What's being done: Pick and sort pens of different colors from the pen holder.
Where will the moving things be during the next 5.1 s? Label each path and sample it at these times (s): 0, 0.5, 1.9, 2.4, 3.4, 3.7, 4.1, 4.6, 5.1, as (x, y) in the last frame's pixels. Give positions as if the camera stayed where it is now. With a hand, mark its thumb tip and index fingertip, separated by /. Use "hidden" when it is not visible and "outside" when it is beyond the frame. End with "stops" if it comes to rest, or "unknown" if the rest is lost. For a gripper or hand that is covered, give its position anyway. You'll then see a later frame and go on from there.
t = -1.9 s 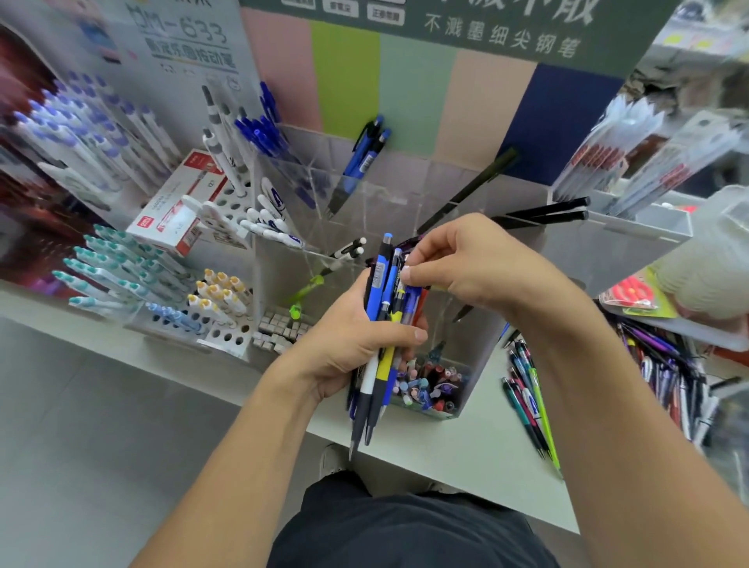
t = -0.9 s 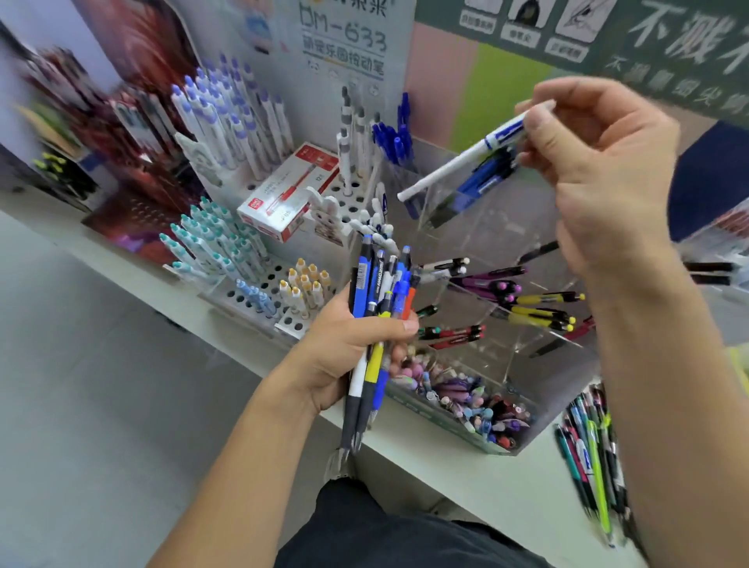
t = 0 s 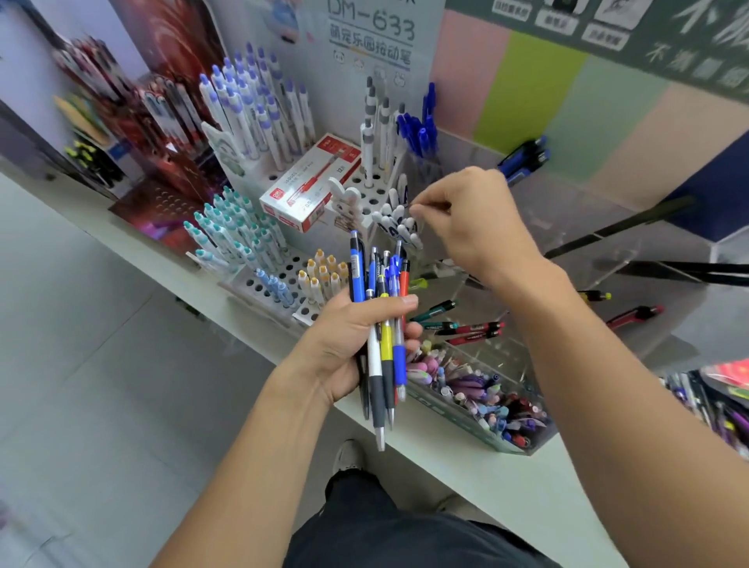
bunch of assorted pens: (379, 334) (405, 290) (416, 312) (497, 332) (408, 297) (426, 295) (496, 308) (495, 310) (444, 302)
white pen with black grip: (374, 351) (426, 312) (462, 237) stops
clear pen with blue cap and grip: (397, 328) (428, 292) (427, 313) (517, 334) (432, 138) (449, 146) hidden hidden hidden
blue pens with black grips: hidden hidden hidden hidden hidden hidden (558, 263) (549, 312) (563, 276)
red pen: (404, 290) hidden (436, 308) (540, 311) (426, 307) (445, 309) (516, 321) (499, 308) (484, 296)
yellow pen with black grip: (386, 342) (426, 295) (413, 330) (494, 351) (410, 312) (429, 314) (491, 325) hidden hidden
left hand: (421, 304)/(407, 296) (431, 258)/(411, 256) (467, 290)/(458, 294) (557, 326)/(542, 317) (457, 270)/(444, 268) (479, 279)/(466, 269) (553, 289)/(551, 289) (535, 322)/(524, 289) (496, 310)/(483, 275)
right hand: (417, 202)/(416, 205) (461, 361)/(495, 380) (482, 230)/(490, 220) (543, 289)/(544, 291) (458, 115)/(458, 114) (465, 137)/(486, 155) (572, 227)/(572, 223) (543, 260)/(547, 261) (589, 215)/(586, 225)

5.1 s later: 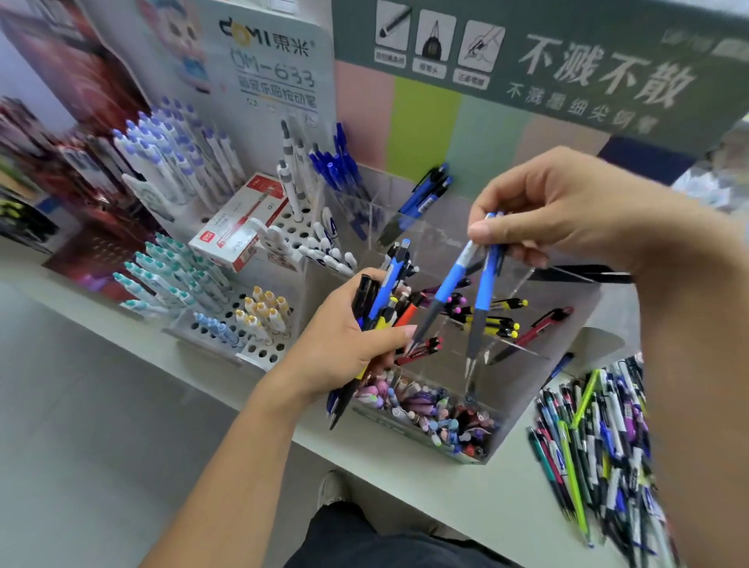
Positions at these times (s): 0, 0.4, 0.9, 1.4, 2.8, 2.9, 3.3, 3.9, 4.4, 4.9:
bunch of assorted pens: (369, 328) (368, 318) (349, 328) (343, 329) (341, 361) (344, 361) (349, 361) (332, 359) (388, 366) (440, 355)
blue pens with black grips: (466, 293) (431, 302) (441, 150) (413, 148) (408, 193) stops
white pen with black grip: hidden hidden (349, 273) (343, 276) (423, 236) (396, 261) (383, 265) hidden hidden hidden
white pen with black grip: hidden hidden (353, 326) (350, 325) (346, 357) (348, 353) (362, 351) (399, 259) (403, 271) hidden
red pen: (405, 317) (403, 324) (360, 331) (355, 328) (356, 343) (356, 346) (365, 375) (342, 349) (413, 365) (660, 325)
yellow pen with black grip: hidden hidden (343, 332) (338, 335) (335, 367) (337, 361) (340, 367) (325, 365) (382, 364) (442, 363)
clear pen with blue cap and grip: hidden hidden hidden hidden (345, 419) (353, 416) (357, 422) (339, 389) (383, 399) (442, 397)
left hand: (416, 330)/(402, 297) (417, 337)/(414, 296) (382, 281)/(378, 283) (379, 283)/(373, 280) (384, 320)/(371, 313) (381, 322)/(368, 308) (390, 338)/(401, 322) (350, 306)/(359, 304) (428, 324)/(436, 317) (474, 302)/(490, 302)
right hand: (472, 238)/(475, 246) (418, 256)/(406, 256) (447, 100)/(449, 101) (421, 98)/(436, 101) (450, 215)/(439, 203) (409, 248)/(401, 233) (371, 293)/(372, 290) (421, 239)/(423, 235) (447, 313)/(445, 308) (723, 301)/(746, 297)

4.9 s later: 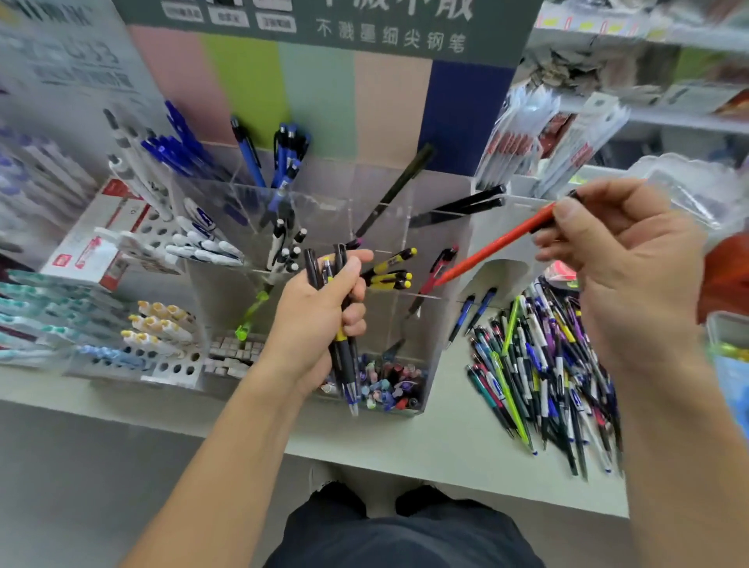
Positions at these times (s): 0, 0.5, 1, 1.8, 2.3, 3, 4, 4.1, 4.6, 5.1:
bunch of assorted pens: (336, 322) (255, 362) (271, 359) (289, 340) (355, 299) (310, 267) hidden hidden hidden hidden
red pen: (503, 241) (361, 327) (382, 333) (388, 323) stops
black pens: hidden hidden hidden (416, 236) (471, 222) (459, 182) (468, 199) stops
yellow pen with black grip: (339, 330) (258, 361) (283, 360) (314, 312) (363, 296) (310, 257) (398, 220) (414, 240) (384, 277) (384, 277)
clear pen with blue cap and grip: (345, 363) (268, 378) (286, 370) (261, 403) (308, 375) (330, 292) (280, 277) (259, 276) (254, 227) (192, 137)
left hand: (357, 261)/(373, 258) (268, 302)/(260, 311) (279, 298)/(290, 290) (364, 327)/(334, 298) (403, 300)/(379, 284) (299, 240)/(280, 220) (278, 267)/(237, 214) (267, 265)/(224, 216) (270, 238)/(249, 217) (168, 168)/(101, 128)
right hand: (555, 204)/(569, 196) (362, 318)/(359, 310) (374, 318)/(384, 310) (414, 188)/(407, 203) (480, 189)/(478, 194) (463, 163)/(466, 161) (369, 255)/(369, 238) (376, 246)/(376, 241) (260, 222)/(268, 210) (167, 93)/(182, 95)

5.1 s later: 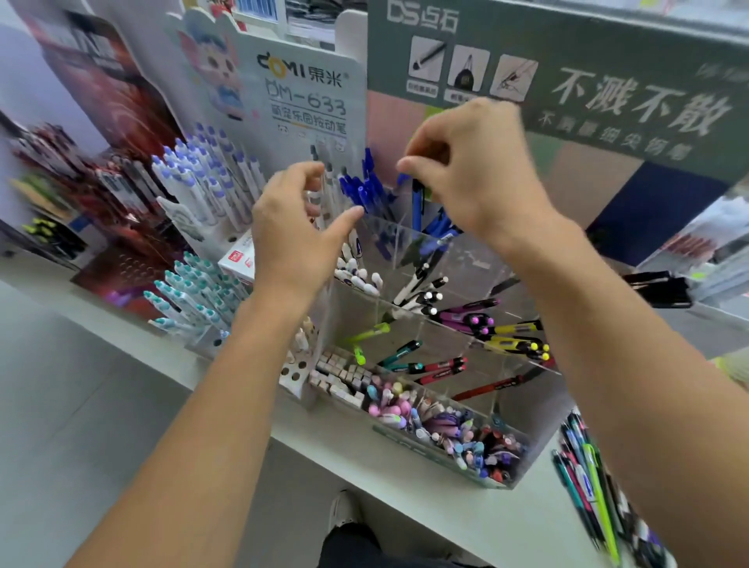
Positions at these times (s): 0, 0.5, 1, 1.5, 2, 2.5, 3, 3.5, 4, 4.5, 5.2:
clear pen with blue cap and grip: (398, 187) (389, 206) (401, 204) stops
bunch of teal, pink, blue and black pens: hidden hidden hidden hidden (605, 479) (605, 479) (606, 467) (605, 468) (597, 463) (578, 458) (600, 465)
lime green pen: (602, 504) (602, 504) (602, 504) (602, 504) (602, 504) (602, 504) (601, 462) (601, 454) (598, 448) (574, 447) (587, 463)
left hand: (364, 207)/(323, 166) (365, 190)/(347, 145) (383, 225)/(373, 208) (556, 322)/(550, 323) (581, 452)/(538, 401) (554, 423)/(549, 414) (612, 475)/(554, 439) (623, 485)/(560, 442) (602, 486)/(564, 444) (557, 464)/(554, 458) (584, 491)/(587, 484)
right hand: (398, 152)/(405, 154) (388, 190)/(385, 179) (446, 219)/(461, 214) (606, 313)/(605, 322) (599, 525)/(642, 536) (585, 473)/(610, 497) (634, 469)/(702, 467) (649, 473)/(705, 475) (637, 493)/(640, 510) (622, 485)/(626, 502) (612, 421)/(608, 412)

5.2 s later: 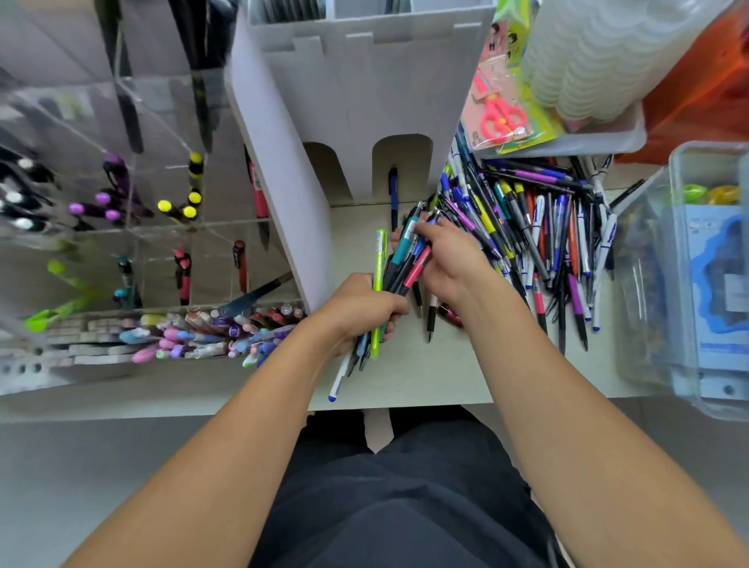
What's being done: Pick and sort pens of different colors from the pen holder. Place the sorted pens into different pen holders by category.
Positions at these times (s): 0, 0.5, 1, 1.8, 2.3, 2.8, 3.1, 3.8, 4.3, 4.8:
bunch of teal, pink, blue and black pens: (386, 287) (420, 267) (421, 273) outside outside outside outside outside outside outside
lime green pen: (378, 290) (403, 265) (408, 261) (37, 317) outside outside (58, 283) stops
dark green pen: hidden (414, 299) (424, 305) (195, 374) (21, 427) outside outside outside (52, 335) outside
blue pen with black grip: hidden (449, 232) hidden hidden hidden outside outside outside (30, 268) (48, 259)
left hand: (400, 312)/(401, 304) (438, 295)/(441, 290) (455, 300)/(453, 289) (133, 349)/(96, 332) (53, 364)/(23, 358) outside outside (28, 385)/(0, 365) (28, 329)/(81, 323) (65, 310)/(96, 312)
right hand: (418, 226)/(413, 218) (468, 184)/(442, 168) (454, 137)/(432, 141) outside outside outside (34, 308)/(27, 291) outside (34, 234)/(12, 197) outside

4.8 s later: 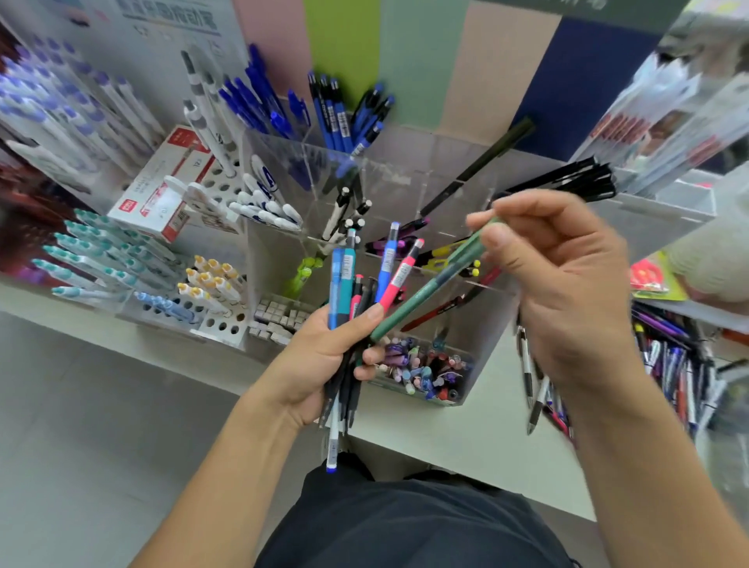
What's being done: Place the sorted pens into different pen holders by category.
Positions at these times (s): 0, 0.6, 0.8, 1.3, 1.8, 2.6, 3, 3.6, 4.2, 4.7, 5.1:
bunch of teal, pink, blue and black pens: (351, 334) (352, 330) (355, 334) (362, 345) (331, 351) (329, 344) (344, 343) (326, 345) (327, 330) (299, 264) (324, 278)
dark green pen: (431, 285) (464, 343) stops
blue pen with black grip: (385, 272) (387, 284) (389, 291) (423, 305) (402, 300) (489, 312) (471, 330) (446, 323) (458, 238) (355, 132) (350, 118)
left hand: (389, 309)/(385, 315) (393, 336)/(378, 325) (396, 338)/(382, 327) (413, 341)/(412, 343) (383, 366)/(368, 340) (378, 351)/(360, 340) (397, 347)/(386, 324) (373, 347)/(356, 340) (368, 309)/(372, 297) (343, 249)/(330, 245) (375, 270)/(364, 256)
right hand: (489, 233)/(502, 208) (466, 345)/(466, 313) (425, 362)/(423, 345) (431, 279)/(425, 268) (427, 263)/(414, 262) (507, 303)/(505, 293) (480, 327)/(483, 309) (466, 320)/(462, 311) (516, 237)/(527, 212) (348, 108)/(356, 106) (366, 207)/(366, 230)

